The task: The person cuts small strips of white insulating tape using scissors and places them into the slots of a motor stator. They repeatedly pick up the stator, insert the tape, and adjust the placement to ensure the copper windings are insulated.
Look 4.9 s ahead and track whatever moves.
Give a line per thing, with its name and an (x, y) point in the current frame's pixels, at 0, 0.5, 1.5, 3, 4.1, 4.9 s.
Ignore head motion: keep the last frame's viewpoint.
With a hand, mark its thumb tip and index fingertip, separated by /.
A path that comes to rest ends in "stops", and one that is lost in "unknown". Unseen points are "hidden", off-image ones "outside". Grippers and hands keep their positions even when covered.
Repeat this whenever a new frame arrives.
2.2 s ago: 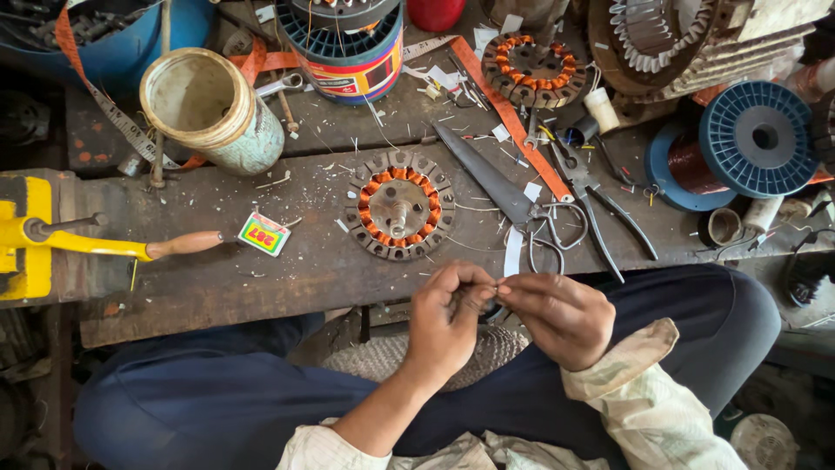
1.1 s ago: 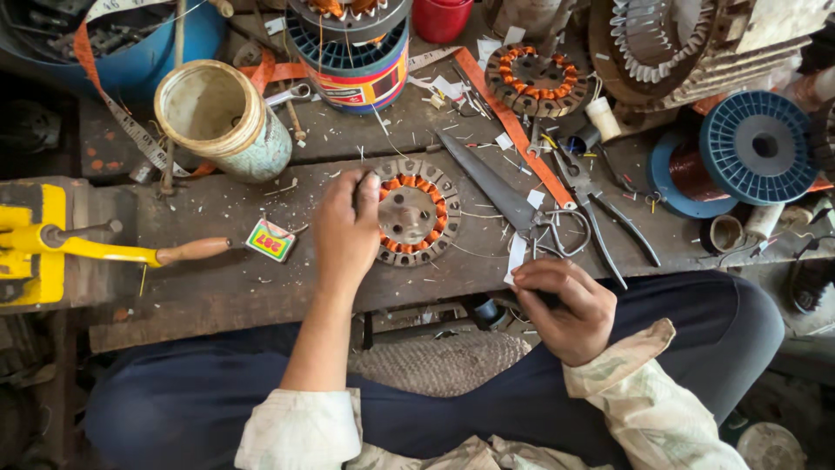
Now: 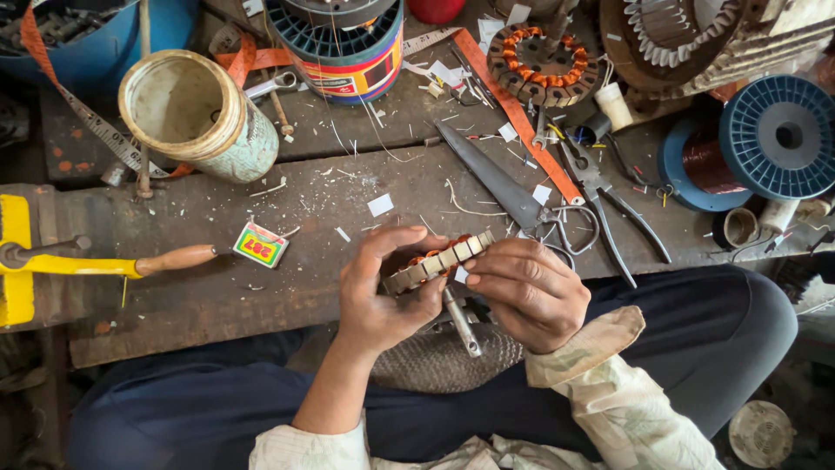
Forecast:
round stator with copper windings and shaft: (438, 261) (443, 263) (446, 256) (441, 253) (442, 303) (436, 295)
left hand: (445, 272)/(415, 230) (456, 269)/(434, 246) (444, 278)/(449, 276) (461, 277)/(434, 233) (468, 344)/(437, 283) (447, 314)/(436, 277)
right hand: (473, 288)/(476, 275) (473, 284)/(476, 269) (469, 278)/(472, 264) (461, 275)/(462, 226) (466, 334)/(469, 287) (448, 310)/(456, 259)

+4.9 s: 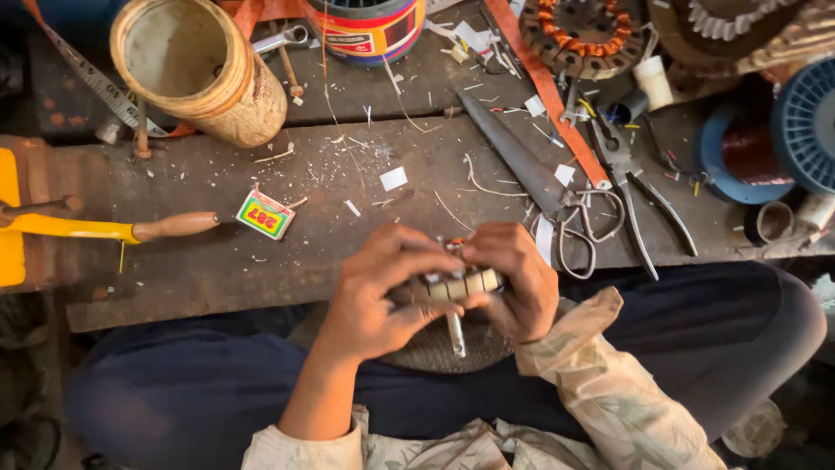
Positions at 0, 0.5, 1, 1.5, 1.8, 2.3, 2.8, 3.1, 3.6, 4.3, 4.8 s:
round stator with copper windings and shaft: (447, 281) (446, 235) (420, 224) (438, 232) (438, 229) (413, 199) stops
large metal scissors: (545, 191) (545, 191) (545, 191) (545, 191) (545, 191) (545, 191) (550, 192) (556, 197) (634, 311) (563, 301) (561, 297)
long white insulating strip: (544, 239) (544, 239) (544, 239) (544, 239) (544, 239) (544, 239) (544, 239) (544, 243) (573, 201) (595, 217) (609, 218)
left hand: (459, 303)/(451, 263) (457, 259)/(453, 215) (420, 257)/(404, 197) (443, 252)/(451, 203) (445, 249)/(457, 204) (415, 194)/(377, 134) (443, 258)/(457, 235) (522, 291)/(535, 271) (510, 224)/(509, 213) (534, 224)/(531, 206) (532, 226)/(529, 208)
right hand: (460, 298)/(473, 245) (474, 246)/(468, 240) (456, 252)/(482, 220) (454, 252)/(467, 240) (476, 249)/(467, 237) (573, 251)/(582, 234) (579, 249)/(584, 207) (583, 252)/(585, 202) (633, 367)/(583, 299) (546, 366)/(538, 305) (552, 362)/(540, 304)

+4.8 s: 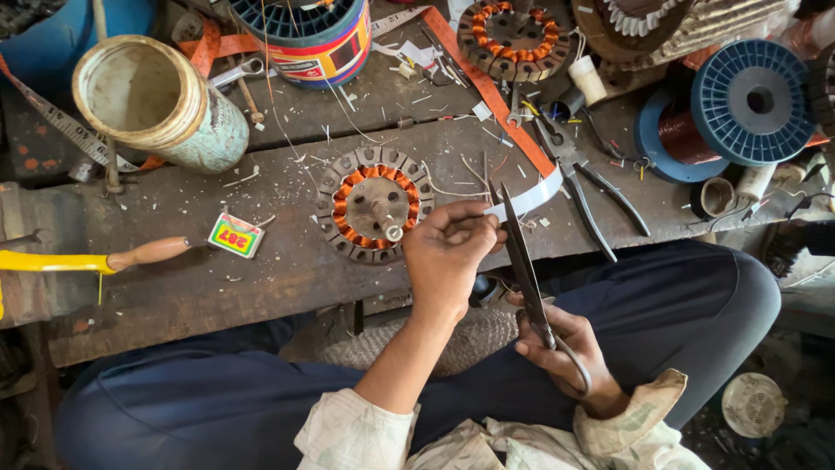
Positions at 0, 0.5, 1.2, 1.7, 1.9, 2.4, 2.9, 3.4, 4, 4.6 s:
large metal scissors: (530, 290) (528, 292) (516, 179) (507, 181) stops
long white insulating strip: (530, 198) (539, 155) stops
small folded white insulation piece: hidden (491, 212) (477, 254) (466, 285) (473, 285) (461, 291) (460, 293) (483, 298) (471, 294) (465, 298)
left hand: (490, 223)/(486, 207) (487, 220)/(482, 209) (483, 305)/(482, 296) (460, 292)/(457, 280) (465, 297)/(463, 287) (456, 293)/(454, 286) (455, 291)/(455, 286) (463, 300)/(460, 289) (460, 299)/(461, 286) (456, 299)/(455, 289)
right hand: (530, 354)/(514, 300) (524, 348)/(513, 300) (534, 225)/(540, 179) (478, 293)/(476, 276) (483, 299)/(488, 289) (472, 300)/(479, 286) (469, 297)/(475, 286) (489, 304)/(490, 292) (477, 308)/(481, 296) (474, 309)/(479, 291)

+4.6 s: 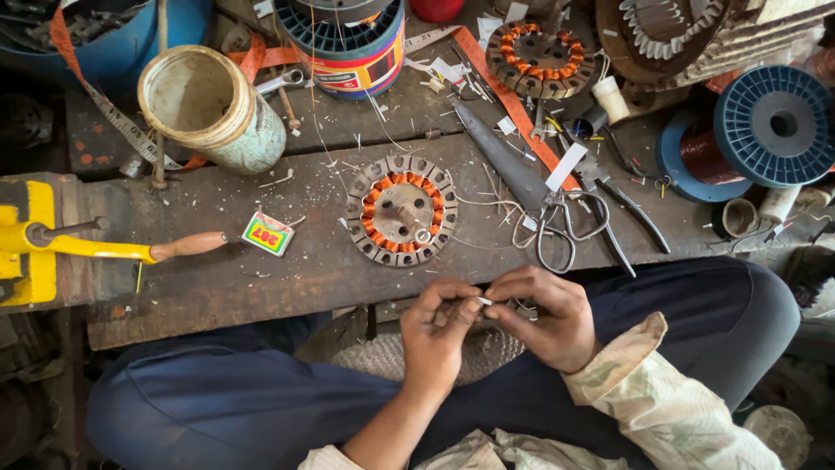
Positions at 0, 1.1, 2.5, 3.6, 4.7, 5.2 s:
round stator with copper windings and shaft: (402, 210) (433, 236) (441, 252) (445, 250) (429, 258) (436, 276)
small folded white insulation piece: (484, 302) (470, 246) (457, 256) hidden (443, 263) hidden
left hand: (475, 303)/(474, 293) (426, 252)/(399, 201) (446, 268)/(438, 234) (446, 265)/(439, 234) (444, 266)/(427, 240) (451, 297)/(434, 258)
right hand: (492, 313)/(498, 295) (478, 252)/(487, 245) (469, 265)/(467, 256) (472, 290)/(462, 254) (453, 265)/(451, 230) (454, 289)/(457, 252)

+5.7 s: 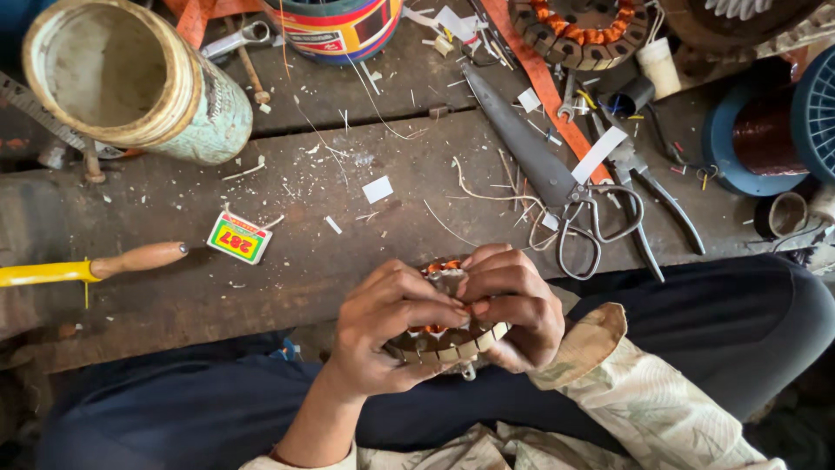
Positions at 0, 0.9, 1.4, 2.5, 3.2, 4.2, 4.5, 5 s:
round stator with copper windings and shaft: (445, 317) (436, 264) (429, 245) (399, 237) (401, 236) (413, 239) stops
left hand: (463, 359)/(457, 317) (447, 276)/(450, 238) (441, 260)/(434, 223) (302, 190)/(326, 152) (393, 254)/(411, 227) (439, 253)/(433, 226) (433, 250)/(427, 224) (415, 250)/(410, 221)
right hand: (475, 345)/(482, 309) (460, 274)/(466, 271) (482, 267)/(461, 258) (472, 249)/(478, 233) (402, 309)/(424, 224) (419, 280)/(438, 230) (442, 225)/(463, 176) (493, 256)/(500, 243)

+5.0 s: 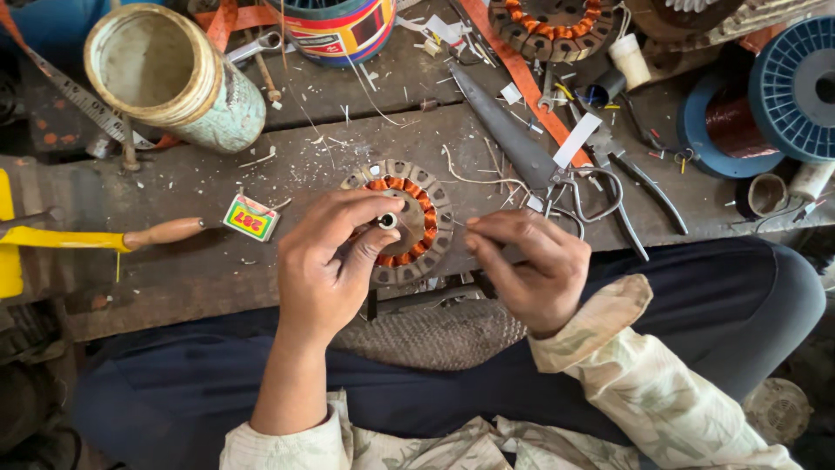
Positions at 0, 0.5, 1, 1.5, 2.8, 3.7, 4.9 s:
round stator with copper windings and shaft: (395, 222) (391, 220) (395, 219) (396, 226) (410, 224) (385, 230) (299, 233)
left hand: (399, 227)/(393, 200) (390, 223)/(390, 201) (411, 235)/(388, 210) (399, 241)/(412, 233) (404, 237)/(412, 209) (371, 223)/(361, 207) (293, 266)/(249, 258)
right hand: (474, 238)/(478, 223) (493, 208)/(492, 198) (483, 212)/(487, 202) (461, 230)/(464, 219) (411, 243)/(420, 222) (546, 158)/(557, 149) (616, 234)/(626, 228)

